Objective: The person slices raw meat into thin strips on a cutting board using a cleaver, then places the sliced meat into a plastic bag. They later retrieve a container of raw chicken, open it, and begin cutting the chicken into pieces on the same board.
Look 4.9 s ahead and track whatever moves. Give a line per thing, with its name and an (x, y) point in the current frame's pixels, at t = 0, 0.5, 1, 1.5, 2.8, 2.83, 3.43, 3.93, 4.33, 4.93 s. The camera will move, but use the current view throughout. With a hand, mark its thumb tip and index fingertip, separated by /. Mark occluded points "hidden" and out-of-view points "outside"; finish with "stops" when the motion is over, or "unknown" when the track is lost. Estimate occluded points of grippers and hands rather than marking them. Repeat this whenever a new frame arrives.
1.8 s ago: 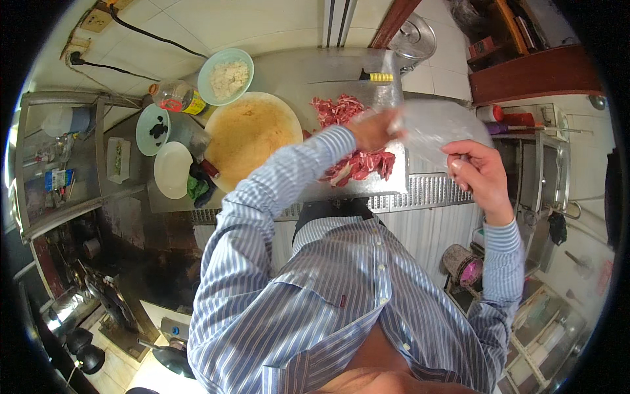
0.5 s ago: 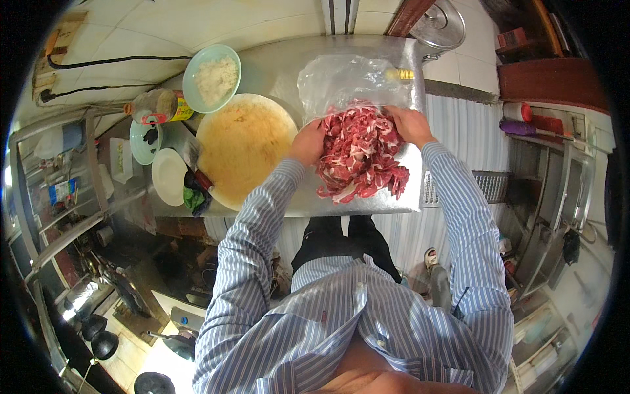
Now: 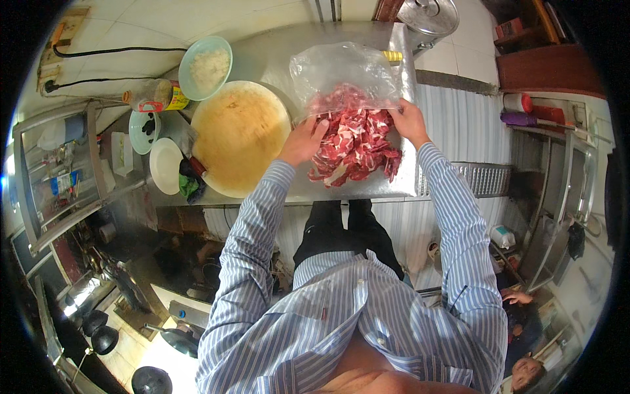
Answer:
clear plastic bag: (346, 77) (351, 112) (356, 118) (348, 107) (330, 90) (330, 92) (391, 153) (407, 178) (431, 193) (426, 196)
pile of sliced raw red meat: (352, 138) (355, 135) (357, 139) (354, 131) (333, 83) (333, 84) (399, 142) (414, 173) (432, 190) (423, 192)
left hand: (324, 125)/(314, 114) (339, 179)/(334, 137) (345, 171)/(332, 137) (349, 155)/(331, 132) (257, 61)/(267, 53) (257, 61)/(268, 51) (400, 124)/(412, 103) (303, 124)/(308, 116) (330, 182)/(338, 164) (282, 105)/(278, 98)
right hand: (387, 106)/(395, 109) (393, 151)/(396, 142) (403, 157)/(404, 159) (373, 149)/(364, 148) (411, 0)/(395, 18) outside/(390, 18) (493, 124)/(444, 119) (526, 231)/(489, 196) (520, 250)/(495, 220) (511, 263)/(488, 230)

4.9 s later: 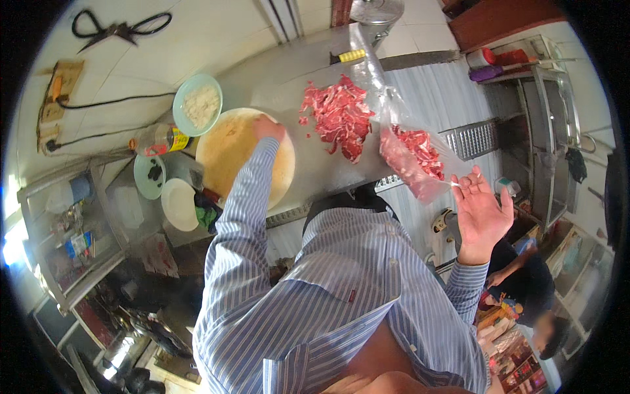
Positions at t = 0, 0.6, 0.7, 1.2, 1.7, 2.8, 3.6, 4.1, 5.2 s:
clear plastic bag: (416, 158) (429, 153) (429, 155) (412, 154) (390, 140) (394, 147) (394, 146) (395, 147) (434, 177)
pile of sliced raw red meat: (414, 159) (427, 154) (428, 156) (410, 153) (388, 141) (391, 148) (391, 146) (399, 153) (432, 177)
left hand: (273, 123)/(267, 118) (358, 156)/(364, 130) (344, 156)/(356, 133) (337, 139)/(339, 103) (324, 134)/(326, 119) (328, 129)/(321, 116) (323, 152)/(326, 141) (399, 143)/(406, 130) (333, 139)/(332, 132)
right hand: (505, 187)/(476, 167) (509, 200)/(481, 173) (507, 198)/(479, 171) (501, 195)/(473, 170) (449, 167)/(428, 150) (462, 175)/(443, 159) (456, 169)/(435, 153) (453, 172)/(435, 155) (527, 228)/(496, 193)

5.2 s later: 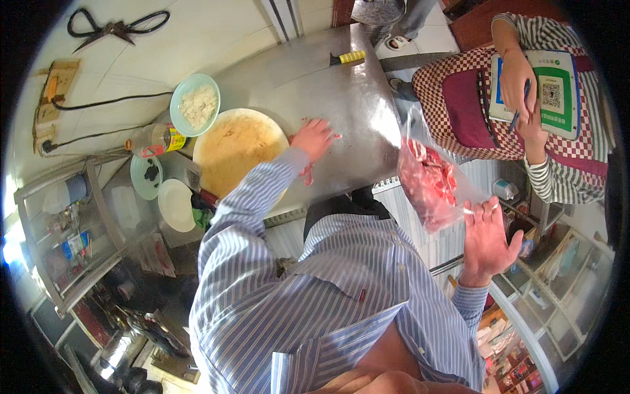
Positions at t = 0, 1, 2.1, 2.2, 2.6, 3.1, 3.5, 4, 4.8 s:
clear plastic bag: (431, 179) (379, 128) (370, 129) (371, 131) (370, 134) (371, 137) (373, 136) (377, 132) (377, 123)
pile of sliced raw red meat: (429, 179) (378, 130) (369, 132) (370, 134) (370, 137) (371, 140) (372, 138) (376, 135) (377, 125)
left hand: (331, 140)/(330, 133) (314, 147)/(307, 137) (326, 147)/(306, 139) (323, 159)/(302, 154) (317, 139)/(291, 141) (325, 141)/(299, 136) (334, 147)/(322, 138) (326, 137)/(324, 134) (325, 149)/(319, 145)
right hand: (525, 231)/(494, 196) (448, 165)/(435, 164) (449, 158)/(433, 159) (450, 157)/(434, 159) (451, 158)/(435, 160) (450, 159)/(435, 163) (449, 157)/(435, 160) (449, 158)/(432, 158) (443, 160)/(430, 158)

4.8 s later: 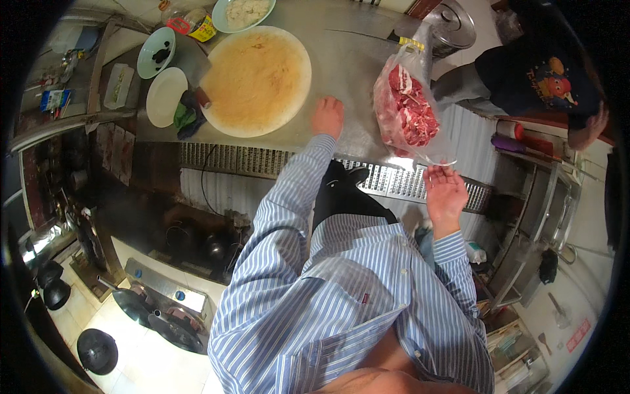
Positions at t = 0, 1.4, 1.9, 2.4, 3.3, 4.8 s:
clear plastic bag: (408, 106) (407, 111) (414, 129) (372, 120) (366, 119) (374, 119)
pile of sliced raw red meat: (408, 108) (407, 111) (417, 126) (373, 118) (363, 122) (371, 121)
left hand: (341, 111)/(337, 104) (376, 70)/(377, 54) (415, 39)/(417, 38) (343, 91)/(347, 84) (332, 131)/(338, 122) (327, 119)/(331, 111)
right hand: (455, 172)/(443, 164) (440, 140)/(465, 135) (472, 147)/(469, 138) (424, 117)/(424, 105) (379, 104)/(380, 94) (434, 141)/(437, 135)

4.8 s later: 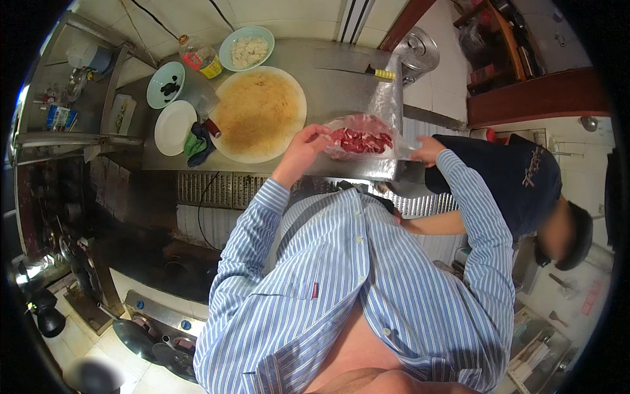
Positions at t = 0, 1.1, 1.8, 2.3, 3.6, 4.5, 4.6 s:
clear plastic bag: (362, 139) (348, 144) (333, 143) (337, 140) (348, 135) stops
pile of sliced raw red meat: (360, 141) (347, 147) (331, 144) (338, 142) (348, 136) stops
left hand: (327, 139)/(329, 133) (336, 126)/(338, 118) (352, 145)/(346, 141) (310, 130)/(311, 133) (355, 130)/(358, 123) (346, 138)/(348, 132) (346, 137)/(347, 132)
right hand: (412, 152)/(414, 147) (359, 134)/(364, 133) (353, 139)/(353, 142) (378, 140)/(373, 133) (357, 138)/(354, 134) (352, 142)/(351, 136) (352, 142)/(351, 136)

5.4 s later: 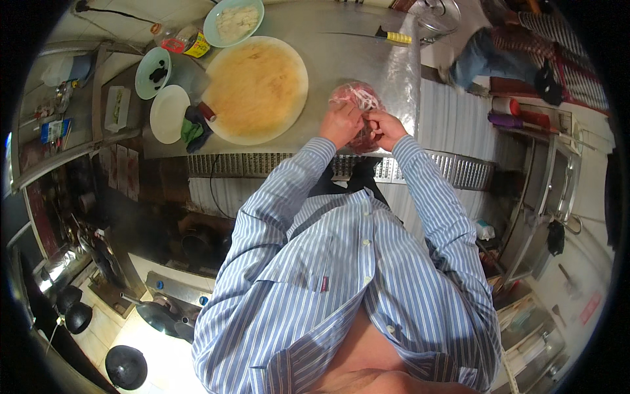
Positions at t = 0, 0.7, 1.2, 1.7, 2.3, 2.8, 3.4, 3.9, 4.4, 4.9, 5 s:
yellow and grey cloth: hidden hidden hidden hidden (399, 374) (399, 374) (401, 369) outside outside outside outside
left hand: (358, 119)/(358, 114) (340, 122)/(332, 99) (445, 129)/(451, 117) (512, 238)/(515, 235) (428, 316)/(428, 319) (401, 363)/(401, 367) (400, 367)/(402, 364) outside outside outside outside
right hand: (367, 115)/(371, 119) (447, 195)/(447, 192) (411, 273)/(410, 271) (323, 249)/(323, 246) (341, 314)/(340, 312) (333, 334)/(332, 332) (341, 384)/(340, 382) outside outside outside outside

